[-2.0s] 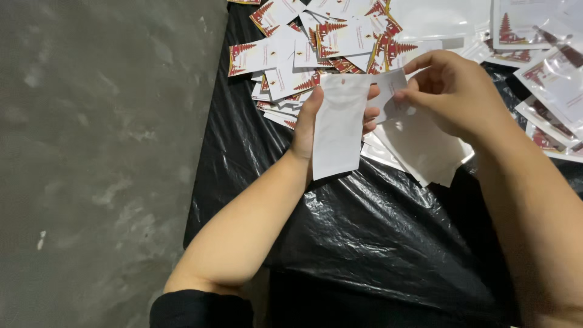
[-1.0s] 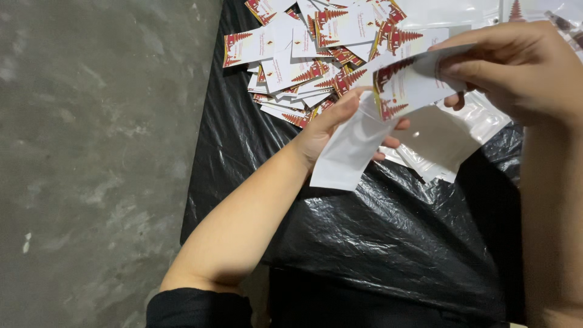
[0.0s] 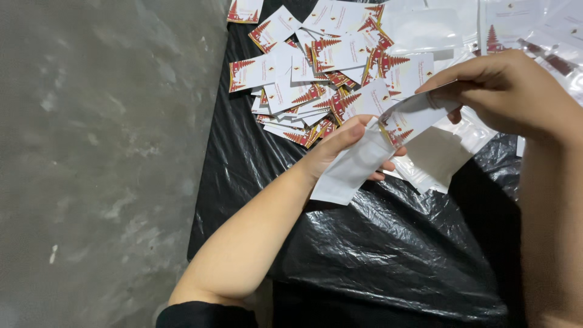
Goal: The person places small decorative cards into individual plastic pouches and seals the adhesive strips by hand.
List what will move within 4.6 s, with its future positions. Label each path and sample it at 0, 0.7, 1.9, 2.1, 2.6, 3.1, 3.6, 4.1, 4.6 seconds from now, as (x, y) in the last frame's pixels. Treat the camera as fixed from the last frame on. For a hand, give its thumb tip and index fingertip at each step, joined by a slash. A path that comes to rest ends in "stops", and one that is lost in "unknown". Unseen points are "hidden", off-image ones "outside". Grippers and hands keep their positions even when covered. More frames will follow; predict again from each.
white plastic zip pouch: (353, 162) (361, 165) (361, 169) (358, 168) (353, 159) (354, 165) (354, 150) (357, 148) (356, 143)
card with red temple print: (417, 116) (426, 112) (424, 118) (417, 122) (398, 108) (390, 131) (363, 106) (364, 120) (357, 132)
left hand: (364, 128)/(387, 126) (369, 135)/(384, 129) (376, 142)/(386, 129) (374, 136)/(383, 129) (354, 117)/(398, 130) (359, 123)/(396, 131) (332, 105)/(375, 100) (337, 105)/(383, 105) (332, 98)/(383, 103)
right hand: (441, 95)/(421, 96) (455, 89)/(433, 91) (466, 94)/(429, 100) (453, 96)/(423, 103) (442, 83)/(407, 81) (413, 108)/(393, 110) (372, 129)/(378, 63) (366, 132)/(376, 85) (364, 124)/(368, 94)

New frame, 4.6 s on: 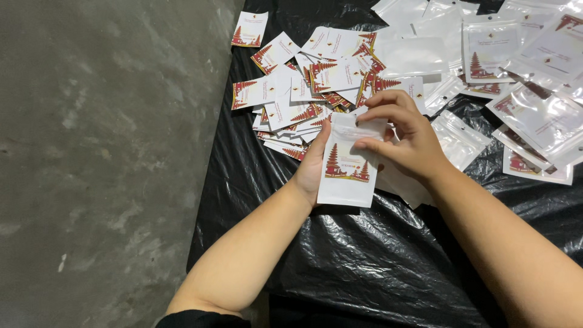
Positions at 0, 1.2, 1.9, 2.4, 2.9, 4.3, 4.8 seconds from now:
white plastic zip pouch: (351, 160) (350, 160) (351, 166) (350, 152) (354, 150) (375, 133) (485, 93)
card with red temple print: (352, 149) (351, 151) (350, 174) (350, 162) (357, 160) (378, 144) (482, 99)
left hand: (328, 118)/(375, 123) (327, 121)/(371, 122) (331, 125)/(380, 120) (319, 124)/(355, 131) (352, 126)/(353, 138) (311, 124)/(345, 118) (331, 135)/(362, 130)
right hand: (358, 142)/(361, 115) (355, 141)/(359, 118) (358, 147)/(360, 146) (355, 134)/(366, 98) (353, 128)/(363, 127) (394, 99)/(389, 110) unknown

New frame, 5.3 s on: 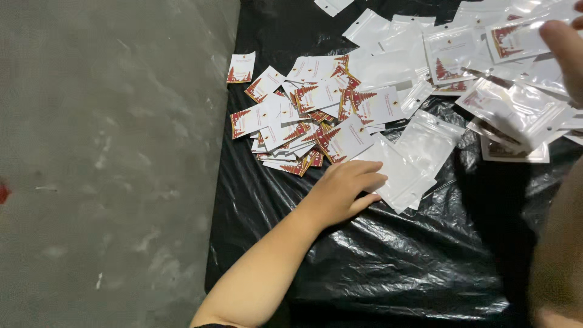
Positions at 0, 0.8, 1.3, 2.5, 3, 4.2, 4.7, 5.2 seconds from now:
white plastic zip pouch: (392, 173) (392, 173) (395, 157) (325, 156) (335, 163) (350, 185) (343, 211) (356, 196)
card with red temple print: (345, 140) (345, 140) (345, 140) (373, 165) (391, 161) (430, 122) (424, 120) (372, 212)
left hand: (378, 198)/(384, 183) (393, 195)/(390, 173) (314, 139)/(326, 137) (293, 154)/(325, 114) (300, 149)/(335, 119) (333, 146)/(383, 149) (333, 147)/(373, 154) (352, 161)/(353, 164)
right hand: (537, 31)/(563, 14) (410, 203)/(412, 151) (414, 188)/(419, 125) (376, 185)/(381, 169) (398, 179)/(406, 122) (440, 126)/(437, 119) (430, 131)/(429, 120) (366, 223)/(353, 222)

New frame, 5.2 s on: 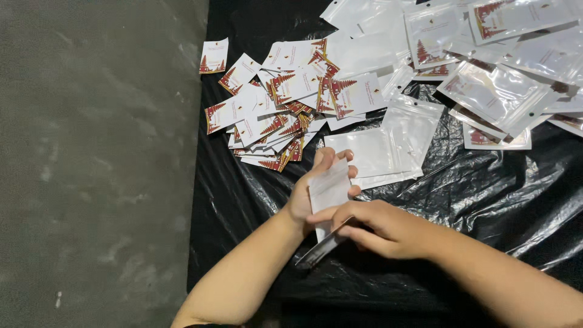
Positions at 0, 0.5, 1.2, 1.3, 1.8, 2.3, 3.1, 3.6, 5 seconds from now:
white plastic zip pouch: (332, 199) (335, 193) (325, 180) (324, 181) (319, 191) (323, 193) (323, 199) (324, 205) (332, 190)
card with red temple print: (325, 244) (335, 208) (388, 135) (390, 134) (374, 158) (379, 169) (380, 173) (375, 181) (368, 157)
left hand: (329, 158)/(331, 162) (320, 154)/(350, 148) (312, 144)/(343, 140) (313, 143)/(343, 141) (324, 150)/(362, 157) (333, 155)/(360, 155) (341, 160)/(364, 159) (347, 165)/(370, 176) (329, 153)/(365, 164)
right hand: (340, 228)/(328, 228) (350, 203)/(337, 199) (404, 136)/(398, 123) (404, 134)/(402, 120) (389, 149)/(379, 135) (393, 156)/(378, 149) (395, 158)/(380, 160) (400, 169)/(376, 164) (394, 144)/(396, 119)

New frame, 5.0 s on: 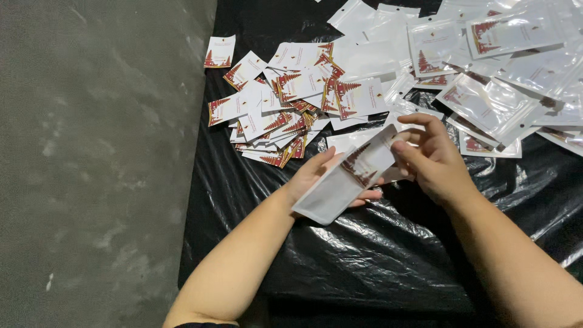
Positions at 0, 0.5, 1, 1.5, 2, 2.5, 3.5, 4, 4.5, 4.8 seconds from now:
white plastic zip pouch: (334, 187) (338, 187) (342, 188) (344, 187) (349, 181) (350, 184) (352, 184) (366, 186) stops
card with red temple print: (372, 157) (370, 149) (370, 148) (361, 164) (356, 172) (352, 181) (349, 192) (364, 194) stops
left hand: (334, 150)/(369, 163) (338, 148)/(371, 161) (338, 153)/(365, 167) (340, 151)/(363, 166) (339, 147)/(357, 155) (341, 153)/(357, 157) (341, 152)/(355, 150) (358, 159)/(359, 153) (359, 161)/(351, 161) (359, 161)/(352, 161)
right hand: (398, 145)/(401, 121) (398, 143)/(396, 124) (370, 182)/(388, 121) (372, 182)/(379, 137) (368, 179)/(373, 147) (369, 179)/(369, 158) (364, 182)/(363, 168) (369, 165)/(376, 134) (363, 166)/(366, 158) (362, 166)/(366, 161)

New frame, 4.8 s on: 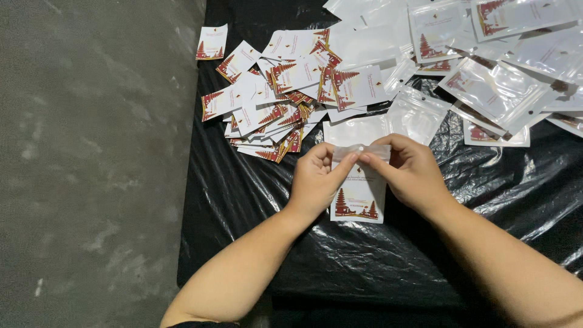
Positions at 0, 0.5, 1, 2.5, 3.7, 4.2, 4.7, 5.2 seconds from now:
white plastic zip pouch: (359, 183) (356, 174) (356, 166) outside stops
card with red temple print: (358, 190) (356, 184) (357, 175) outside stops
white plastic zip pouch: (357, 132) (357, 132) (357, 132) (368, 147) (332, 180) (329, 179) (329, 177) (324, 174)
card with red temple print: (357, 87) (357, 87) (357, 87) (357, 87) (357, 87) (357, 87) (359, 90) (348, 103)
left hand: (356, 154)/(349, 154) (340, 143)/(342, 147) (328, 133)/(336, 138) (316, 138)/(324, 131) (323, 142)/(354, 143) (315, 139)/(347, 141) (316, 140)/(350, 144) (308, 139)/(348, 142)
right hand: (359, 159)/(363, 154) (374, 144)/(376, 150) (369, 152)/(370, 144) (374, 179)/(378, 115) (364, 189)/(353, 155) (366, 168)/(361, 136) (359, 146)/(369, 118) (383, 138)/(370, 127)

